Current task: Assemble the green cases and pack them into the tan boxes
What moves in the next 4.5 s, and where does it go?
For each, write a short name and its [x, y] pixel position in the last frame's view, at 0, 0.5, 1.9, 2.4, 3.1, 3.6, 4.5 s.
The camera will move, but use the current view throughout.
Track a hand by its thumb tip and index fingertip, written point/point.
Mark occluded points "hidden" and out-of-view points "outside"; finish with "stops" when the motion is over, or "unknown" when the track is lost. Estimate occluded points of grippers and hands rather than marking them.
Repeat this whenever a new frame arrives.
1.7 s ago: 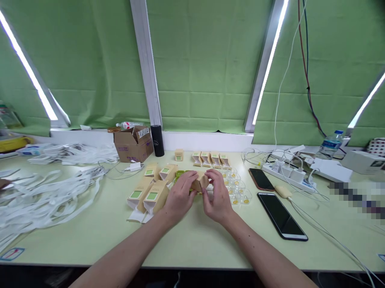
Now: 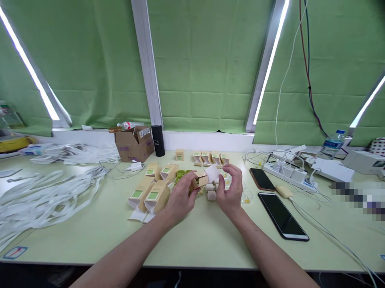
green case lid with white insert: hidden hidden [197, 178] [200, 178] [204, 178] [212, 181] [210, 191]
left hand: [196, 188]/[199, 177] [197, 188]/[198, 170] [192, 185]/[195, 168] [194, 187]/[205, 175] [191, 185]/[200, 170] [189, 184]/[198, 169] [187, 182]/[193, 166]
right hand: [222, 177]/[222, 169] [220, 182]/[209, 173] [208, 184]/[205, 179] [205, 182]/[204, 181] [211, 178]/[210, 179] [218, 173]/[218, 177] [207, 184]/[202, 187]

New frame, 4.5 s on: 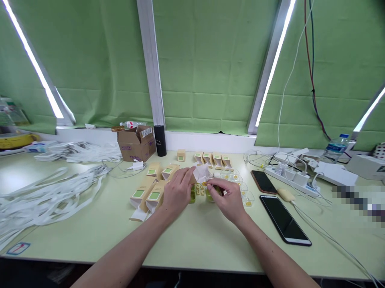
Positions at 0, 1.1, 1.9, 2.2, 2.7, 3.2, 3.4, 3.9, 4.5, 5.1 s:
tan box with green label: [199, 174] [188, 167] [190, 169] [191, 170] [191, 170] [194, 174] [198, 174] [204, 170] stops
green case lid with white insert: [212, 192] [208, 196] [208, 205] [208, 206] stops
left hand: [188, 182]/[195, 167] [188, 171]/[186, 163] [185, 173]/[192, 164] [185, 173]/[193, 165] [185, 172]/[195, 168] [187, 173]/[195, 169] [189, 172]/[194, 166] [199, 183]/[197, 168] stops
right hand: [209, 185]/[204, 188] [209, 190]/[209, 194] [210, 200]/[210, 203] [210, 200]/[210, 203] [210, 194]/[207, 195] [199, 179]/[195, 177] [201, 180]/[199, 177] [207, 175]/[206, 174] [204, 178]/[205, 173] [205, 178]/[205, 174]

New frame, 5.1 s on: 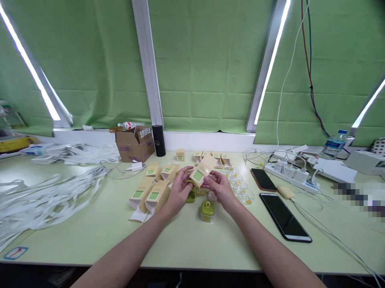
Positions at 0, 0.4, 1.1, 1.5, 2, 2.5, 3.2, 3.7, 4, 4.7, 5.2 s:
tan box with green label: [203, 170] [203, 170] [202, 171] [205, 170] [204, 169] [202, 170] [203, 174] [204, 175] [201, 174] [199, 179] [185, 151]
left hand: [196, 182]/[194, 169] [198, 180]/[194, 169] [195, 183]/[194, 168] [191, 181]/[196, 182] [196, 180]/[193, 172] [194, 179]/[194, 172] [193, 176]/[192, 168] [194, 175]/[194, 173] [197, 177]/[194, 175] [182, 179]/[191, 181] [182, 161]/[178, 161]
right hand: [204, 177]/[204, 174] [205, 177]/[204, 174] [208, 173]/[205, 174] [212, 171]/[210, 172] [206, 174]/[208, 171] [205, 175]/[202, 174] [207, 174]/[206, 172] [206, 174]/[208, 172] [202, 177]/[203, 173] [212, 176]/[213, 170] [219, 171]/[219, 167]

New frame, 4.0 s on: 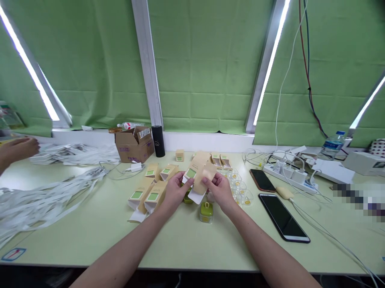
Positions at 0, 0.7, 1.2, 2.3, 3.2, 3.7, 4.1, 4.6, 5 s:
tan box with green label: [200, 175] [198, 180] [184, 152] [189, 159] stops
green case lid with white insert: [206, 209] [206, 209] [206, 209] [206, 209] [206, 209] [207, 208] [206, 190] [203, 179] [209, 175]
clear plastic case base: [206, 218] [206, 218] [206, 218] [206, 218] [206, 218] [207, 217] [208, 197] [206, 185] [208, 180]
left hand: [196, 178]/[193, 176] [181, 180]/[190, 182] [181, 162]/[177, 162] [191, 158]/[185, 157] [190, 159]/[190, 158] [204, 215]/[210, 195] [207, 197]/[206, 186] [204, 181]/[201, 181] [194, 173]/[200, 181]
right hand: [202, 177]/[202, 174] [211, 177]/[212, 171] [218, 172]/[218, 168] [212, 186]/[210, 180] [213, 185]/[211, 179] [220, 177]/[220, 175] [217, 179]/[217, 176] [203, 191]/[207, 177] [214, 180]/[210, 178]

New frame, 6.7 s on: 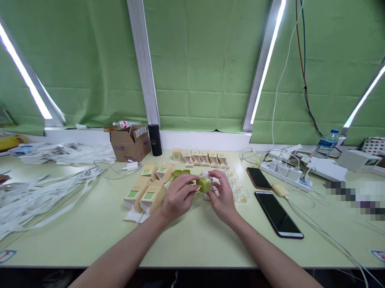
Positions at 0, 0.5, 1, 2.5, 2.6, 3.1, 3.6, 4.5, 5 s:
green case lid with white insert: [204, 185] [200, 184] [189, 174] [181, 169] [181, 169] [184, 170] [189, 175] [197, 175] [197, 176]
clear plastic case base: [210, 185] [208, 185] [208, 180] [247, 206] stops
left hand: [195, 188]/[199, 191] [191, 187]/[195, 190] [185, 172]/[180, 175] [179, 169]/[173, 171] [179, 170]/[174, 171] [183, 172]/[177, 173] [188, 175]/[183, 176] [194, 185]/[192, 167] [195, 184]/[194, 172]
right hand: [208, 190]/[208, 175] [206, 191]/[204, 176] [209, 188]/[209, 173] [257, 213]/[246, 199] [256, 212]/[244, 197] [233, 199]/[227, 178] [190, 183]/[190, 168] [195, 182]/[201, 172] [195, 180]/[201, 166]

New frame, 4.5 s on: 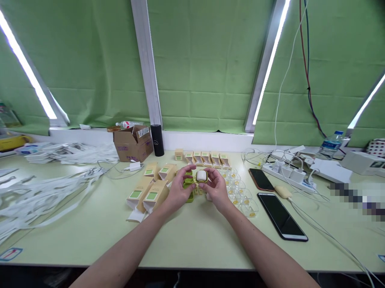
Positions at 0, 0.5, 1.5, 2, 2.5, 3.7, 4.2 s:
left hand: [197, 186]/[195, 168] [197, 185]/[197, 173] [196, 180]/[198, 169] [196, 179]/[200, 167] [195, 178]/[200, 171] stops
right hand: [198, 183]/[204, 172] [198, 181]/[203, 167] [206, 171]/[203, 171] [202, 181]/[198, 170] [201, 183]/[196, 173] stops

